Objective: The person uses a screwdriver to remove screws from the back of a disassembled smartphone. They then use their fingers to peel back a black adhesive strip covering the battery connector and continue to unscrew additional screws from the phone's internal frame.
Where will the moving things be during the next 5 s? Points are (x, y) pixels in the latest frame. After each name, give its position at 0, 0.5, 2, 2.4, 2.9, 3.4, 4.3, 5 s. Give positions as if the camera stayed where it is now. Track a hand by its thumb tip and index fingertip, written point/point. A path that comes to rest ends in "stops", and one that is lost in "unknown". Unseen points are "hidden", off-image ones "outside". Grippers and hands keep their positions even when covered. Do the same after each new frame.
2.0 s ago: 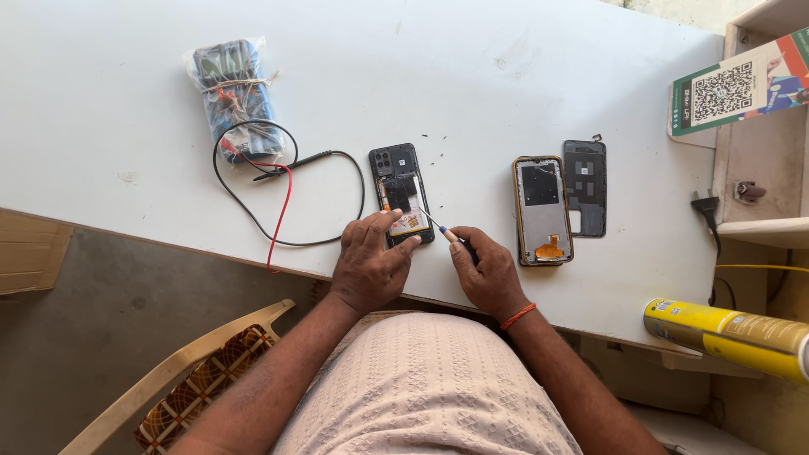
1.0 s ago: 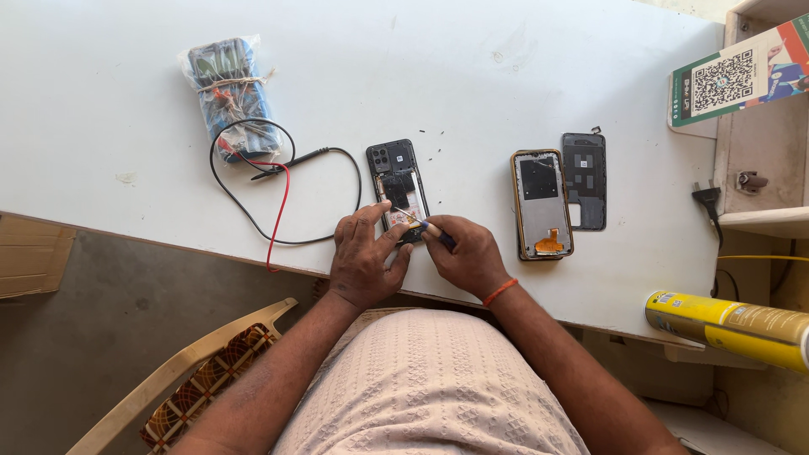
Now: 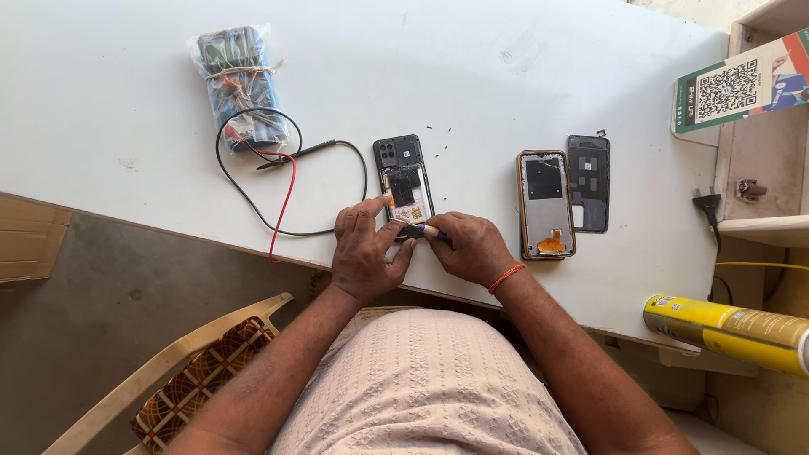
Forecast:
small blue-handled screwdriver: (429, 230) (434, 217) (432, 225) (438, 225) (437, 223) (436, 223) (442, 217) (440, 215)
left hand: (409, 242)/(400, 221) (410, 244)/(403, 223) (409, 245)/(408, 230) stops

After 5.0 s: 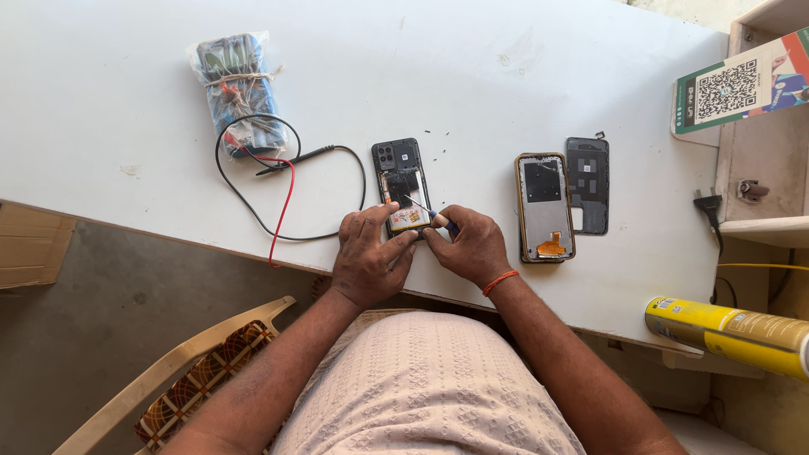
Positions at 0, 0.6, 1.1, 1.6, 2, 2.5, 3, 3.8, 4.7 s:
small blue-handled screwdriver: (440, 219) (433, 223) (435, 232) (455, 218) (470, 228) (474, 241) (461, 239) (455, 240) (419, 222)
left hand: (410, 249)/(411, 236) (408, 249)/(411, 236) (399, 254)/(415, 238) (409, 271)/(410, 234) (403, 263)/(410, 235) stops
right hand: (427, 232)/(437, 228) (424, 233)/(436, 232) (426, 238)/(436, 236) (460, 224)/(443, 221) (464, 240)/(468, 231) (464, 244)/(475, 224) (452, 242)/(477, 216) (443, 242)/(462, 217) (419, 228)/(426, 215)

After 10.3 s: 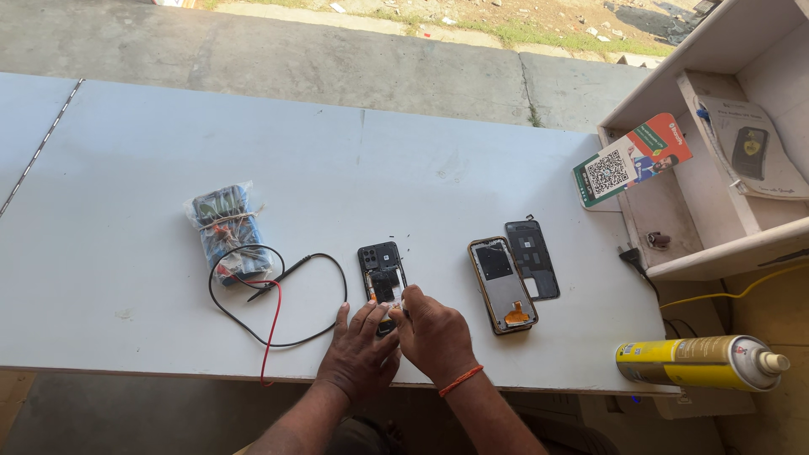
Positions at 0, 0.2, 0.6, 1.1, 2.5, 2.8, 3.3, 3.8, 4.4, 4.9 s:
small blue-handled screwdriver: (403, 307) (407, 310) (422, 313) (423, 311) (467, 309) (453, 321) (448, 321) (450, 319) (443, 323) (439, 317)
left hand: (395, 353)/(403, 323) (395, 353)/(403, 321) (396, 353)/(402, 325) (398, 348)/(403, 323) (394, 327)/(370, 282) stops
right hand: (392, 311)/(407, 305) (390, 308)/(411, 312) (393, 311)/(424, 275) (406, 311)/(426, 301) (477, 298)/(469, 297) (456, 320)/(463, 304) (449, 320)/(455, 307) (451, 314)/(459, 301) (426, 325)/(440, 306) (427, 312)/(435, 303)

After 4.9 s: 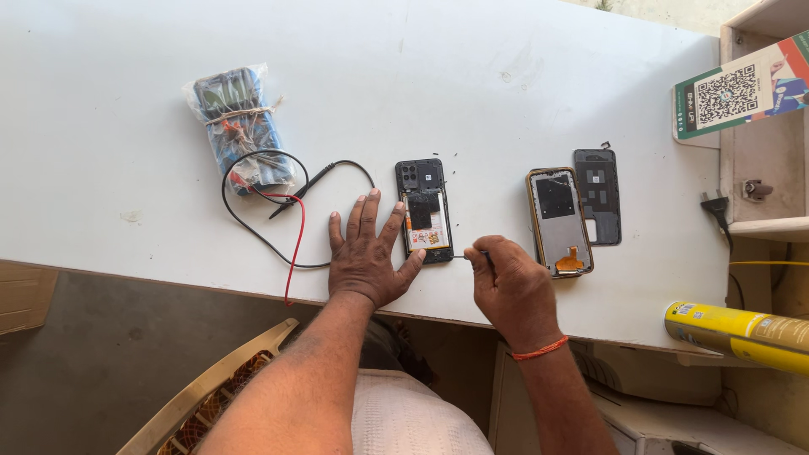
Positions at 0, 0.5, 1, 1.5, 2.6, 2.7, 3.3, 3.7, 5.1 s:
small blue-handled screwdriver: (478, 257) (473, 258) (482, 251) (478, 257) (502, 247) (523, 244) (476, 233) (470, 231) (468, 262)
left hand: (421, 254)/(401, 206) (421, 254)/(401, 207) (422, 254)/(401, 206) (423, 256)/(402, 207) (418, 254)/(399, 206) (412, 249)/(400, 205) (403, 252)/(403, 205) stops
right hand: (465, 249)/(475, 240) (462, 259)/(471, 249) (463, 249)/(476, 235) (458, 253)/(473, 247) (505, 233)/(512, 223) (515, 226)/(522, 218) (463, 226)/(467, 227) (467, 230)/(470, 227) (452, 254)/(454, 249)

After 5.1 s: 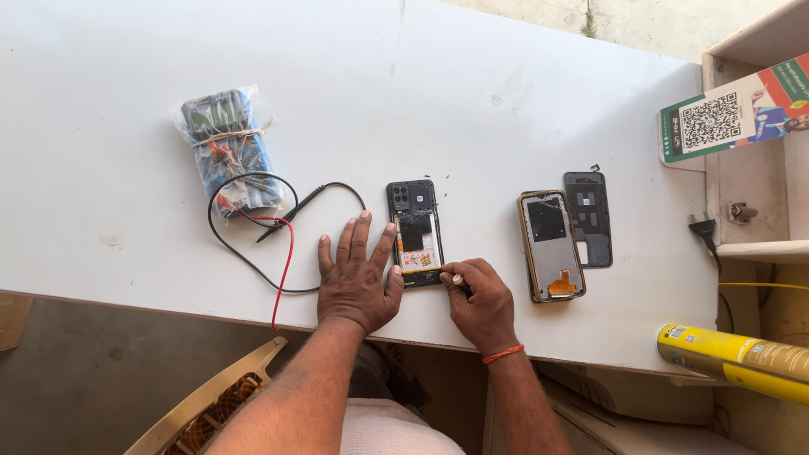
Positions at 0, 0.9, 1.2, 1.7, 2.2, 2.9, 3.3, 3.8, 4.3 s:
small blue-handled screwdriver: (460, 283) (469, 270) (476, 269) (471, 268) (469, 269) (471, 269) (496, 266) (486, 275) (473, 276)
right hand: (443, 275)/(446, 270) (448, 269)/(453, 269) (454, 266)/(455, 267) (447, 269)/(453, 269) (445, 269)/(451, 271) (452, 268)/(454, 269) (522, 261)/(512, 255) (479, 281)/(497, 255) (466, 281)/(473, 261)

